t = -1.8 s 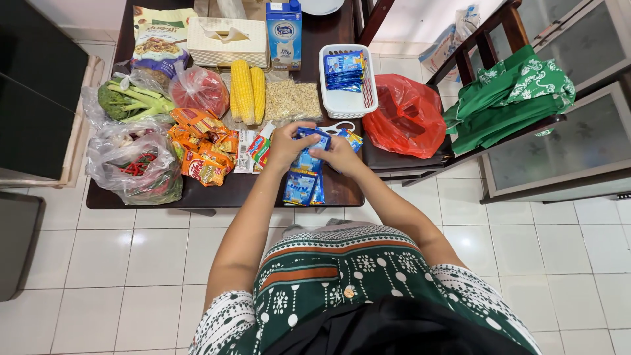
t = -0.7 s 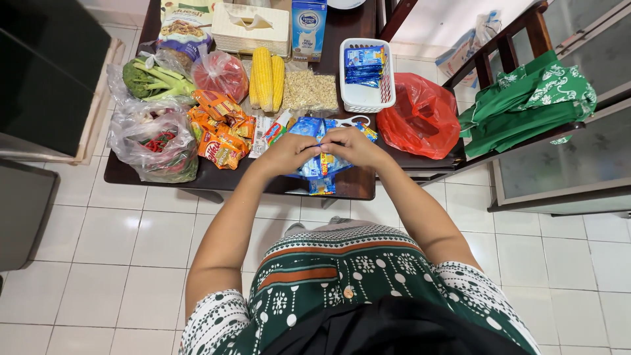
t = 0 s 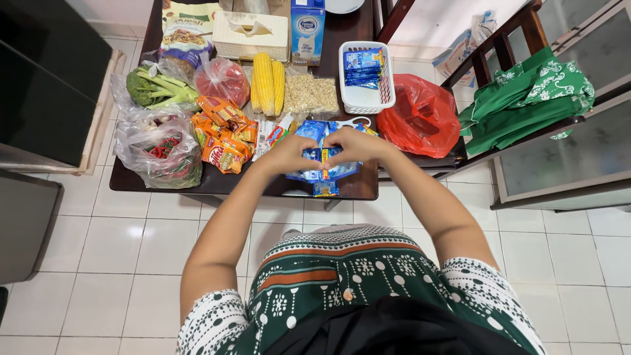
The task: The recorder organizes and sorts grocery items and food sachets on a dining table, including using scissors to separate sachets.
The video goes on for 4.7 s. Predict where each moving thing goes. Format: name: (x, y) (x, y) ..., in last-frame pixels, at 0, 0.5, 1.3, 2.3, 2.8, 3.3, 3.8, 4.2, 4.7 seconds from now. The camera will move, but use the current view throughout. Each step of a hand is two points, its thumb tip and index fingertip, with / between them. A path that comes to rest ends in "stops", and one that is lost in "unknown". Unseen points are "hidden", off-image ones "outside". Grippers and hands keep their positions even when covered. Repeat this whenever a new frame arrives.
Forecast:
blue sachet strip: (314, 166) (317, 156) (314, 159) (315, 156) (316, 149) (311, 155) (313, 144) (284, 138) (302, 140)
left hand: (321, 170)/(317, 156) (324, 151)/(320, 150) (326, 156)/(322, 154) (327, 157)/(323, 151) (328, 159)/(324, 145) (328, 158)/(323, 157) (318, 134)/(316, 135) (283, 122)/(283, 122) (298, 127)/(299, 128)
right hand: (327, 165)/(327, 154) (328, 149)/(331, 152) (332, 156)/(334, 155) (336, 160)/(335, 155) (335, 154)/(335, 146) (335, 159)/(331, 153) (334, 130)/(333, 131) (371, 115)/(369, 117) (350, 131)/(367, 119)

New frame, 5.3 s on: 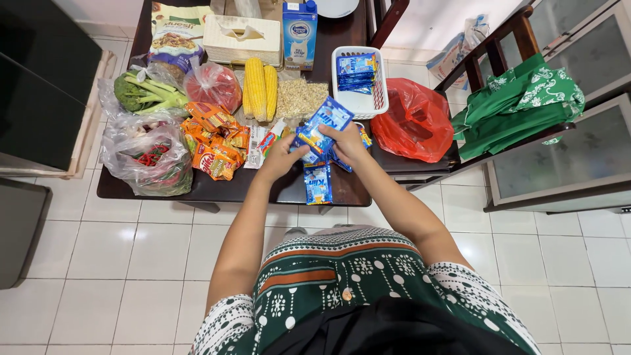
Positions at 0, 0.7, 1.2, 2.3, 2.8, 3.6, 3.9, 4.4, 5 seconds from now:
blue sachet strip: (321, 131) (312, 167) (311, 159) (314, 161) (315, 166) (312, 164) (311, 160) (311, 152) (306, 159)
left hand: (308, 149)/(309, 140) (312, 164)/(306, 153) (312, 146)/(312, 148) (319, 153)/(318, 153) (321, 160)/(317, 158) (318, 171)/(313, 162) (319, 157)/(322, 153) (315, 147)/(317, 145) (318, 160)/(318, 157)
right hand: (321, 127)/(321, 115) (313, 156)/(312, 152) (317, 147)/(317, 151) (324, 155)/(325, 158) (326, 161)/(334, 164) (327, 168)/(338, 161) (324, 156)/(319, 155) (321, 145)/(315, 143) (326, 160)/(326, 159)

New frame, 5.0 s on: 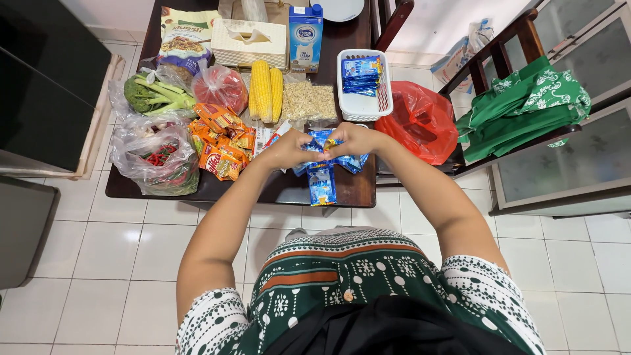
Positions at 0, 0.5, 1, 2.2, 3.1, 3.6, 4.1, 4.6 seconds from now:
blue sachet strip: (310, 160) (310, 152) (306, 161) (287, 141) (313, 145) (327, 159) stops
blue detergent sachet: hidden hidden (352, 159) (348, 144) (353, 143) stops
left hand: (321, 161)/(321, 157) (318, 149)/(318, 147) (321, 165)/(316, 158) (282, 131)/(285, 127) (314, 149)/(318, 140) (327, 153)/(323, 150) (325, 142)/(323, 142) (322, 153)/(320, 147)
right hand: (329, 160)/(329, 160) (325, 146)/(322, 146) (329, 165)/(331, 161) (356, 139)/(367, 130) (330, 125)/(358, 105) (331, 151)/(331, 149) (329, 141)/(328, 145) (331, 151)/(330, 144)

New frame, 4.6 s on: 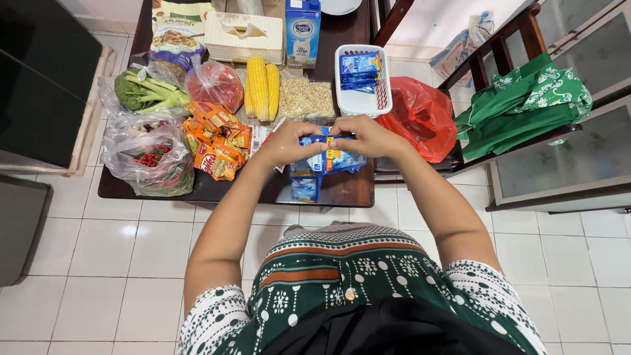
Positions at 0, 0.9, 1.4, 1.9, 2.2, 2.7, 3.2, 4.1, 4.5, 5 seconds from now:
blue sachet strip: (328, 156) (328, 145) (322, 161) (325, 167) (325, 164) (320, 166) (323, 154) (332, 161) (324, 145) (324, 165)
left hand: (324, 150)/(322, 144) (307, 143)/(309, 143) (308, 163)/(308, 146) (321, 160)/(318, 155) (325, 152)/(321, 150) (322, 165)/(318, 156) (321, 144)/(316, 143) (329, 156)/(327, 153) (324, 145)/(322, 144) (322, 171)/(311, 168)
right hand: (333, 148)/(332, 141) (339, 124)/(340, 125) (324, 149)/(322, 146) (325, 155)/(327, 151) (328, 149)/(326, 149) (327, 156)/(327, 153) (327, 141)/(324, 142) (333, 157)/(336, 154) (327, 146)/(329, 149) (330, 169)/(334, 166)

